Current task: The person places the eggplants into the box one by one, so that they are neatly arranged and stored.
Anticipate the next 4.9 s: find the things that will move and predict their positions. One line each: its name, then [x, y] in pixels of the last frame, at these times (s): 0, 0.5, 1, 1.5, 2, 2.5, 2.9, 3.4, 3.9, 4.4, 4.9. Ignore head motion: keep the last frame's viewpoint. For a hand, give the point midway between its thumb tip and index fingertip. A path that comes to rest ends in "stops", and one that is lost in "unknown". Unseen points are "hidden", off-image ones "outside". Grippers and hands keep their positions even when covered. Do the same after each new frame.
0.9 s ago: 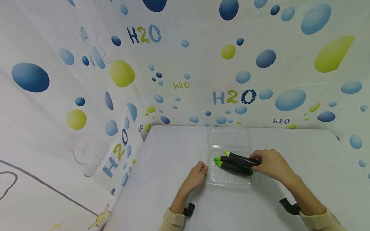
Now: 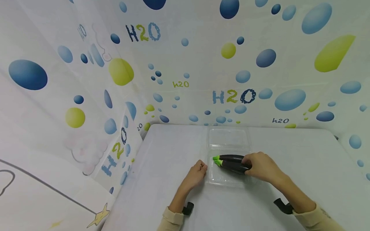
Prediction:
dark purple eggplant with green stem: [235, 166] [232, 169] [232, 172] [232, 174] [232, 175] stops
left hand: [202, 167] [202, 167] [202, 167] [202, 167] [202, 167] [202, 167] [203, 165] [200, 155] [200, 144] [203, 143] [203, 144]
right hand: [239, 169] [236, 172] [235, 174] [235, 176] [234, 173] [247, 152] [255, 145] [256, 144] [253, 141] [248, 147] [248, 146]

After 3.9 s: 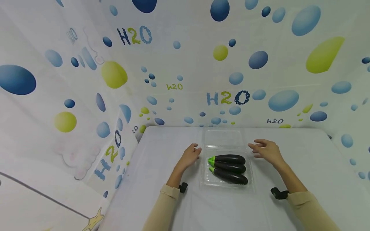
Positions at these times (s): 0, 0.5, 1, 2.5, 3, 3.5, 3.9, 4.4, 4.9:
left hand: [195, 147] [198, 146] [198, 146] [194, 154] [193, 168] [194, 180] [194, 183] stops
right hand: [247, 143] [243, 149] [243, 148] [246, 163] [249, 179] [247, 188] stops

